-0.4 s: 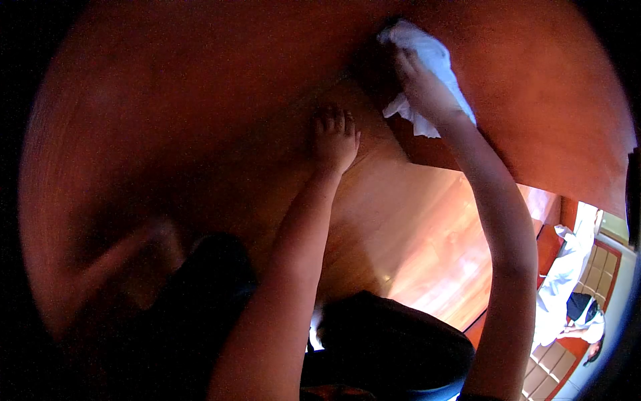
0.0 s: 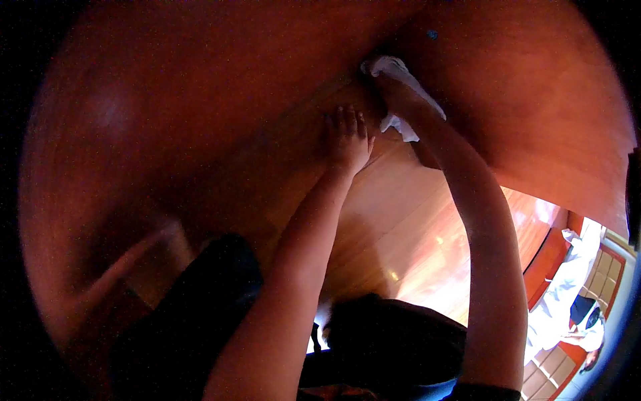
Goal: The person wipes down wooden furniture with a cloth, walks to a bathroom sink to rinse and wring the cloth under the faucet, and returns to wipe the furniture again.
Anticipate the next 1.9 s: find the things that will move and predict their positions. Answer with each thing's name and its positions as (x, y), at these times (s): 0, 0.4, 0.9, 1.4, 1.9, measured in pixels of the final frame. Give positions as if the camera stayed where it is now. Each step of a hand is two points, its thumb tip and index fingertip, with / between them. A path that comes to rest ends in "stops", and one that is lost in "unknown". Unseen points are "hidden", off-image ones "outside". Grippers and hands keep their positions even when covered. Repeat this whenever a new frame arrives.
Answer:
white cloth: (403, 95) (408, 106) (444, 203) (418, 160) (399, 137)
left hand: (372, 134)/(359, 112) (369, 133)/(358, 111) (348, 138)/(341, 118) (345, 146)/(338, 122) (344, 150)/(337, 126)
right hand: (376, 79)/(376, 72) (381, 89)/(377, 86) (428, 194)/(420, 186) (394, 130)/(388, 112) (377, 112)/(369, 98)

